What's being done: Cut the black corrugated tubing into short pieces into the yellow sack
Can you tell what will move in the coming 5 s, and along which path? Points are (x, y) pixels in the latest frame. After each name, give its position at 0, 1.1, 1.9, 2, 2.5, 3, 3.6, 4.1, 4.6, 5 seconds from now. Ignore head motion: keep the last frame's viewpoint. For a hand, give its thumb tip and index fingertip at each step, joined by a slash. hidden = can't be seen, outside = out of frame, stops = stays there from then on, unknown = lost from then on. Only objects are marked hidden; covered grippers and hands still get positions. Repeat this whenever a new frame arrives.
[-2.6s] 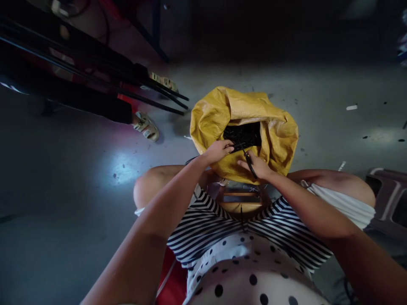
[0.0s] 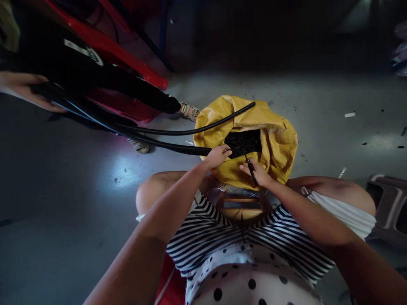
left hand: (231, 153)/(231, 153) (231, 158)/(232, 158) (231, 161)/(233, 159) (230, 162)/(232, 159) (228, 160)/(231, 158) (231, 159)/(234, 157) (228, 160)/(229, 158) (230, 161)/(232, 159) (228, 161)/(230, 159) (229, 157)/(230, 155)

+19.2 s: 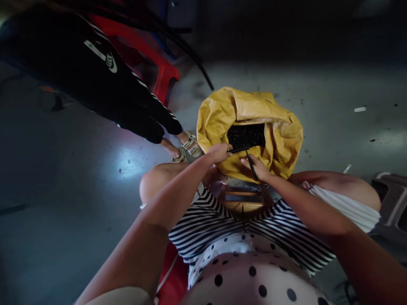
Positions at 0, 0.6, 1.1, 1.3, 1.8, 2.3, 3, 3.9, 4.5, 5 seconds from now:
scissors: (250, 162) (251, 160) (248, 163) (249, 163) (250, 161) (250, 161) hidden (253, 154) stops
black corrugated tube: (231, 152) (230, 151) (232, 151) (232, 151) (229, 150) (216, 151) (225, 146) (223, 145) (224, 146) (226, 146)
left hand: (230, 155)/(232, 152) (229, 153)/(229, 152) (233, 155)/(234, 152) (232, 155)/(234, 151) (231, 154)/(231, 153) (227, 150)/(226, 148) (229, 144)/(227, 145) (235, 141)/(235, 140) stops

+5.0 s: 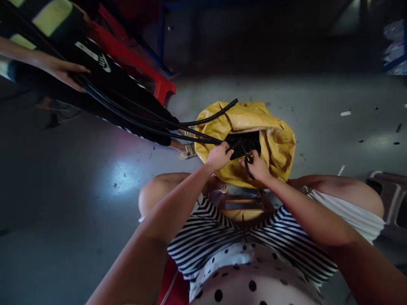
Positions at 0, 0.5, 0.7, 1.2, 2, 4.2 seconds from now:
scissors: (247, 158) (248, 158) (247, 156) (258, 150) (268, 141) (249, 165)
black corrugated tube: (223, 154) (223, 155) (220, 152) (226, 157) (236, 150) (220, 155)
left hand: (231, 151)/(229, 150) (232, 152)/(230, 151) (227, 151)/(226, 147) (234, 159)/(236, 154) (234, 158)/(229, 156) (233, 153)/(232, 152)
right hand: (240, 159)/(247, 156) (239, 158)/(247, 159) (238, 157)/(245, 160) (245, 151)/(250, 147) (261, 141)/(264, 135) (239, 162)/(246, 162)

